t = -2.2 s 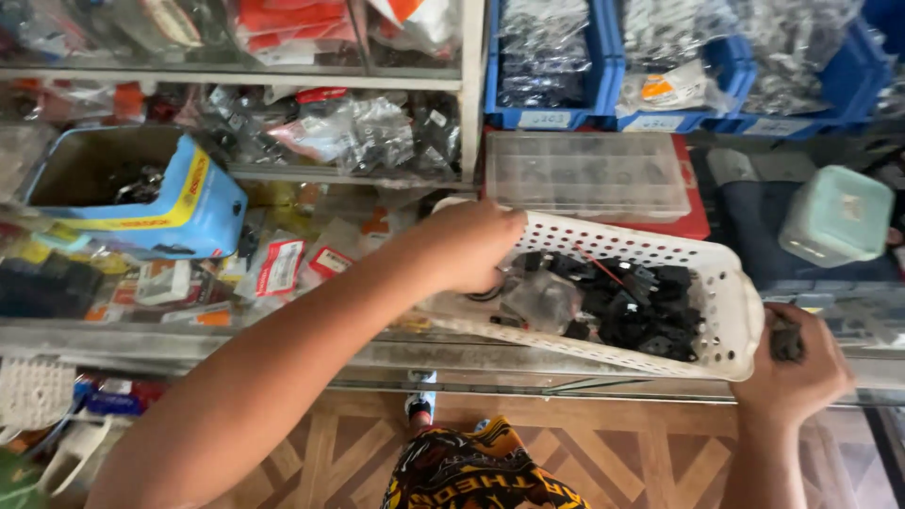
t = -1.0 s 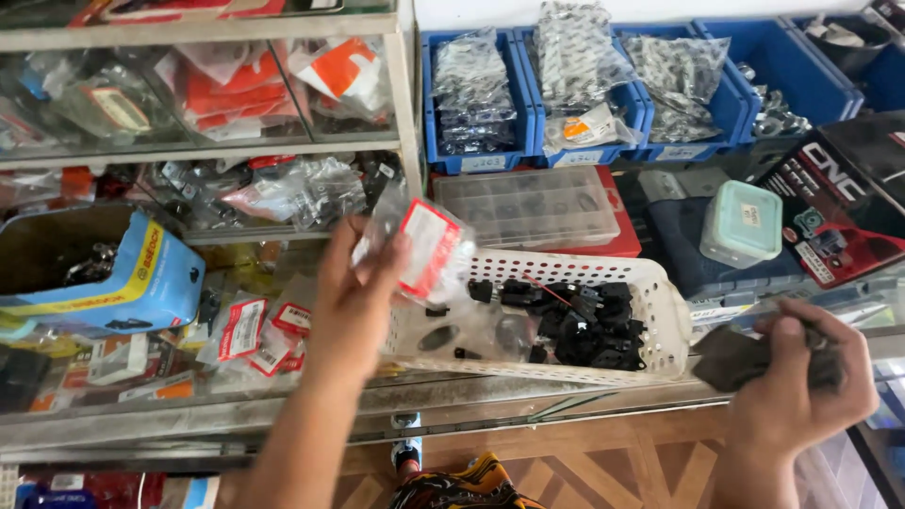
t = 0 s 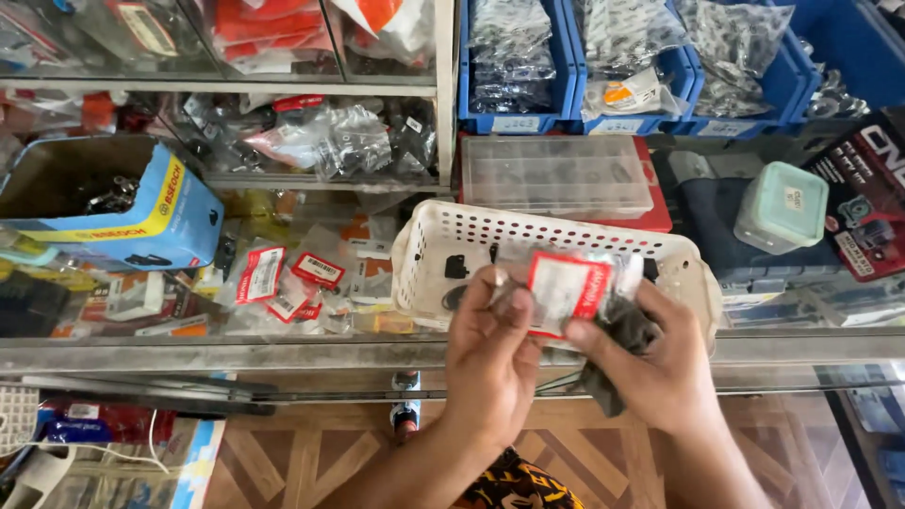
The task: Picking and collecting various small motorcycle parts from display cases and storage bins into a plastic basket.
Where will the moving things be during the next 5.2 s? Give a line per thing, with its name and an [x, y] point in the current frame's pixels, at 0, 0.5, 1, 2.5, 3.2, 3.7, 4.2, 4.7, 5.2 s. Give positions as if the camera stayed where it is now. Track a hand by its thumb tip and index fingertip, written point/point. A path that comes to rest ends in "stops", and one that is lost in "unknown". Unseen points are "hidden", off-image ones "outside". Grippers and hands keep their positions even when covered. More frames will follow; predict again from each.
dark gray rag: [622, 339] [719, 291] [640, 276] [666, 359] [585, 410] [775, 368] [773, 324] [756, 320] [758, 328]
Honda packet with black ring seal: [566, 291] [578, 298] [577, 311] [579, 295] [565, 300] [446, 286] [268, 278] [291, 272] [291, 272]
Honda packet with black ring seal: [457, 297] [457, 297] [457, 297] [457, 297] [457, 297] [457, 297] [457, 297] [471, 293] [486, 289]
left hand: [515, 302]/[521, 279] [561, 322]/[570, 299] [564, 329]/[573, 307] [538, 330]/[541, 264] [577, 341]/[583, 282] [460, 304]/[459, 265] [284, 283]/[250, 262] [475, 295]/[479, 268] [476, 250]/[462, 247]
right hand: [598, 309]/[605, 283] [651, 278]/[659, 252] [628, 255]/[628, 233] [629, 324]/[626, 318] [565, 393]/[569, 360] [748, 326]/[746, 317] [753, 304]/[754, 301] stops

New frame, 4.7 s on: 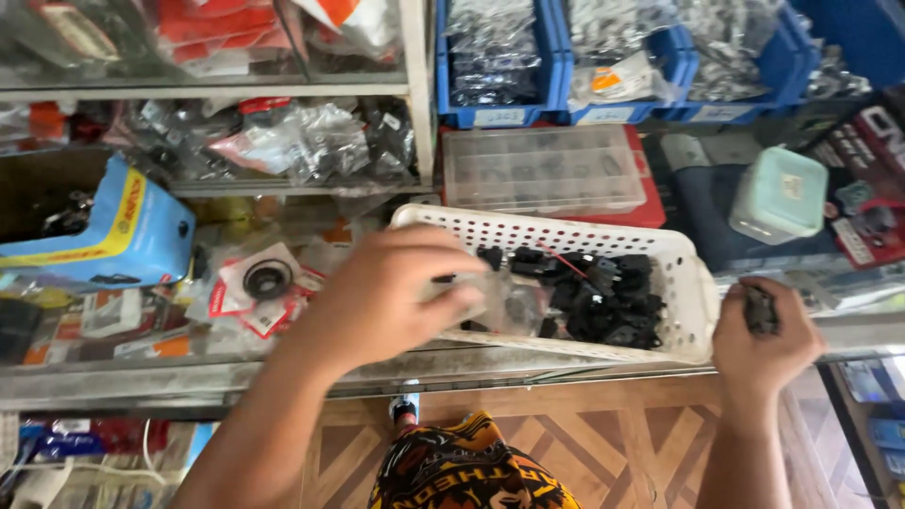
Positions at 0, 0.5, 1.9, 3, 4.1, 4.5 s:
dark gray rag: [759, 310] [762, 319] [695, 355] [856, 346] [750, 311] [761, 313]
Honda packet with black ring seal: [467, 299] [479, 291] [600, 308] [659, 381] [300, 274] [300, 274]
clear packet with pale label: [518, 305] [518, 305] [518, 305] [518, 305] [521, 301] [483, 233]
left hand: [467, 302]/[471, 271] [468, 248]/[453, 246] [541, 325]/[553, 322] [597, 377]/[644, 354] [528, 328]/[495, 285] [471, 270]/[485, 223]
right hand: [750, 296]/[747, 287] [750, 296]/[755, 290] [664, 338]/[667, 298] [847, 314]/[842, 307] [737, 293]/[744, 283] [747, 296]/[758, 281]

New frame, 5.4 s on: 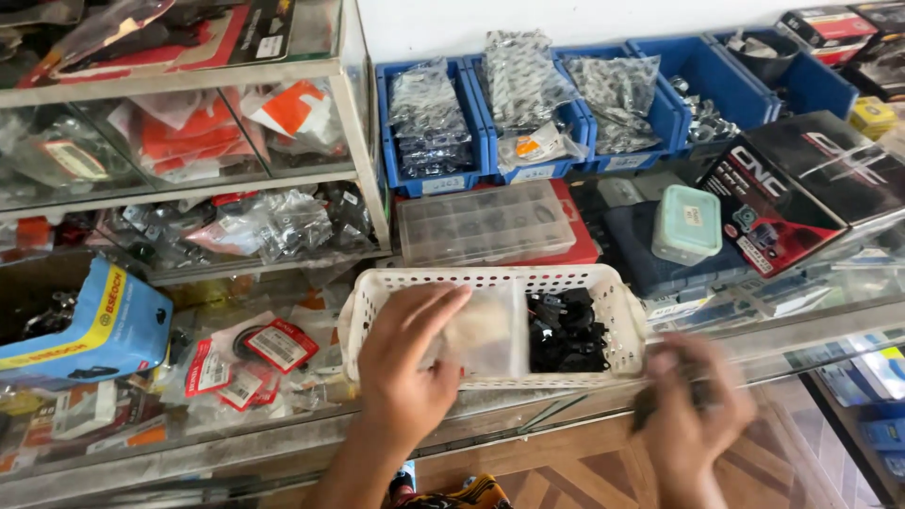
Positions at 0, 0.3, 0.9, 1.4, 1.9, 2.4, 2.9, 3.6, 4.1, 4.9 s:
dark gray rag: [679, 385] [617, 394] [631, 316] [616, 324] [662, 320] [655, 332] [658, 333] [656, 330] [655, 331] [619, 416]
clear packet with pale label: [481, 331] [537, 350] [548, 337] [536, 336] [179, 367] [220, 372] stops
Honda packet with black ring seal: [432, 355] [432, 355] [432, 355] [432, 355] [432, 355] [432, 355] [432, 355] [445, 358] [414, 349] [525, 356]
left hand: [460, 333]/[462, 295] [508, 358]/[520, 342] [547, 362]/[556, 330] [521, 359]/[536, 352] [150, 348]/[134, 357] [393, 347]/[400, 324] [421, 384]/[419, 359] [407, 368]/[410, 353] [397, 347]/[387, 330] [506, 379]/[498, 329]
right hand: [670, 348]/[673, 334] [580, 386]/[588, 343] [585, 334]/[589, 306] [593, 288]/[594, 269] [639, 306]/[643, 305] [638, 317]/[647, 315] [641, 318]/[649, 309] [642, 315]/[649, 307] [641, 316]/[647, 309] [612, 363]/[622, 343]

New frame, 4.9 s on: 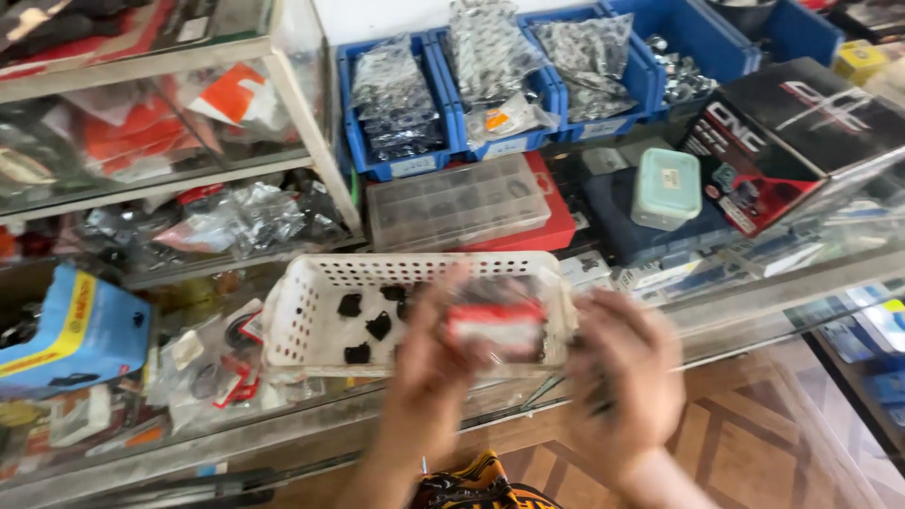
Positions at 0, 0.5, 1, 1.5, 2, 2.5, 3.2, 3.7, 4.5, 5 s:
dark gray rag: [597, 379] [626, 318] [556, 412] [548, 388] [624, 309] [615, 304] [592, 306] [594, 308] [604, 363] [691, 280]
Honda packet with black ring seal: [495, 321] [548, 365] [531, 321] [538, 317] [210, 357] [231, 342] [259, 321] stops
small clear plastic packet: hidden hidden hidden hidden hidden hidden hidden [395, 299] [560, 363] [315, 320]
left hand: [482, 348]/[473, 298] [531, 382]/[538, 342] [505, 345]/[522, 271] [516, 359]/[544, 296] [166, 332]/[161, 318] [231, 293]/[215, 287] [425, 338]/[414, 327] [396, 288]/[381, 306] [562, 376]/[543, 399] [321, 343]/[315, 354]
right hand: [590, 326]/[598, 304] [605, 286]/[593, 261] [533, 389]/[536, 352] [543, 349]/[562, 291] [651, 293]/[648, 277] [594, 284]/[591, 284] [573, 293]/[581, 281] [581, 294]/[584, 283] [600, 312]/[590, 298] [675, 250]/[658, 256]

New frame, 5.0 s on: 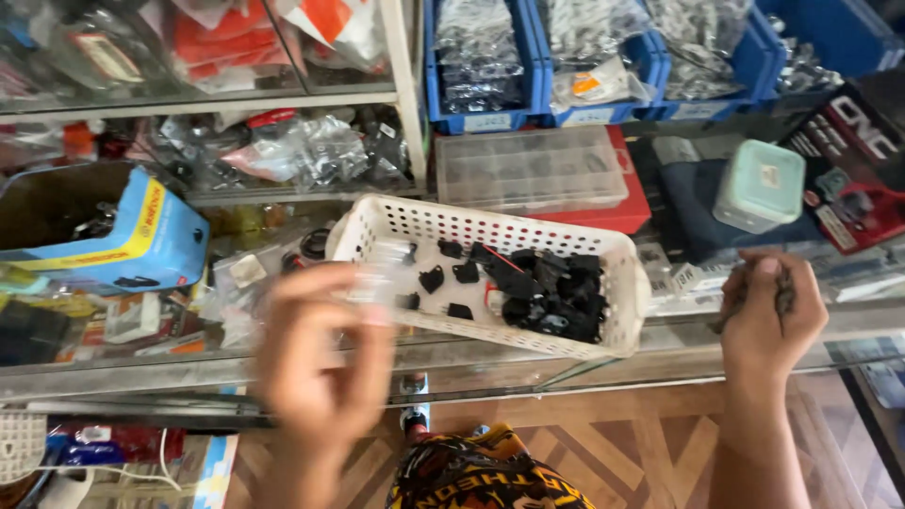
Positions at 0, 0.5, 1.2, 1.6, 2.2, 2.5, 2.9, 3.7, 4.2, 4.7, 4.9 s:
dark gray rag: [775, 291] [708, 299] [707, 298] [711, 295] [609, 394] [667, 343] [681, 381] [614, 370] [744, 297] [677, 289] [678, 291]
small clear plastic packet: [371, 280] [291, 299] hidden hidden hidden hidden hidden hidden hidden hidden hidden
clear packet with red Honda label: [493, 298] [493, 298] [485, 282] [481, 274] [583, 352] [604, 348] [609, 365] [532, 351] [484, 342] [265, 295] [262, 299]
left hand: [375, 305]/[367, 315] [291, 325]/[278, 317] [492, 312]/[472, 301] [485, 264]/[471, 262] [580, 346]/[597, 309] [586, 349]/[605, 353] [585, 338]/[600, 318] [571, 332]/[629, 296] [471, 383]/[514, 327] [288, 299]/[269, 275] [302, 291]/[286, 256]
right hand: [763, 255]/[739, 259] [697, 265]/[690, 268] [696, 271]/[697, 269] [699, 266]/[699, 264] [604, 341]/[622, 289] [636, 300]/[655, 278] [618, 386]/[639, 335] [612, 391]/[637, 287] [723, 252]/[713, 244] [659, 275]/[663, 263] [662, 276]/[664, 266]

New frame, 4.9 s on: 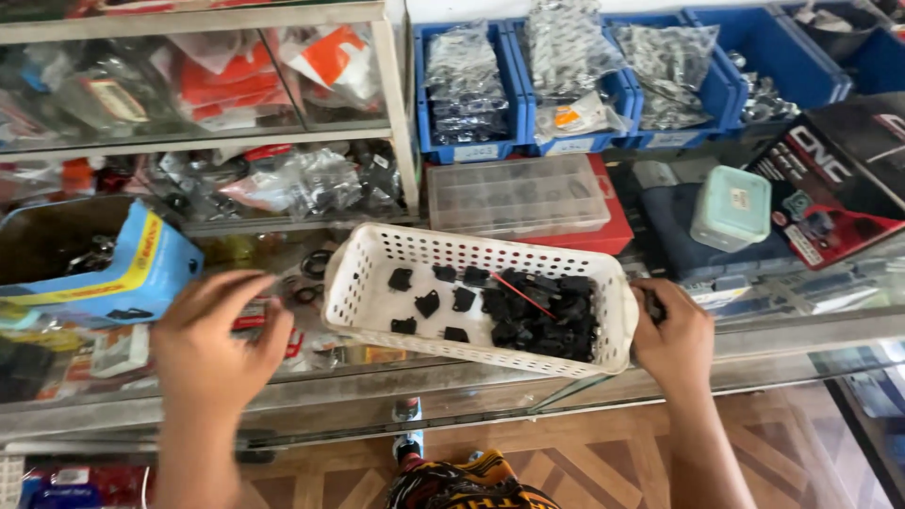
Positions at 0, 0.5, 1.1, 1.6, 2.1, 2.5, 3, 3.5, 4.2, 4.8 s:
dark gray rag: [652, 305] [646, 307] [645, 307] [643, 308] [644, 307] [648, 305] [720, 306] [714, 291] [704, 264] [678, 299]
clear packets with small red labels: hidden hidden hidden hidden [496, 339] [536, 305] [531, 275] [596, 319] [623, 259] [606, 239]
left hand: [294, 311]/[279, 277] [466, 332]/[480, 326] [478, 327]/[509, 271] [492, 336]/[493, 315] [496, 312]/[486, 317] [517, 304]/[506, 298] [511, 259]/[512, 271] [589, 320]/[621, 299] [620, 282]/[636, 270] [567, 243]/[580, 222]
right hand: [636, 291]/[638, 282] [631, 296]/[636, 283] [622, 296]/[635, 284] [621, 297]/[633, 285] [621, 295]/[634, 283] [628, 295]/[636, 284] [689, 284]/[685, 276] [626, 279]/[643, 229] [709, 228]/[719, 223] [630, 307]/[683, 256]

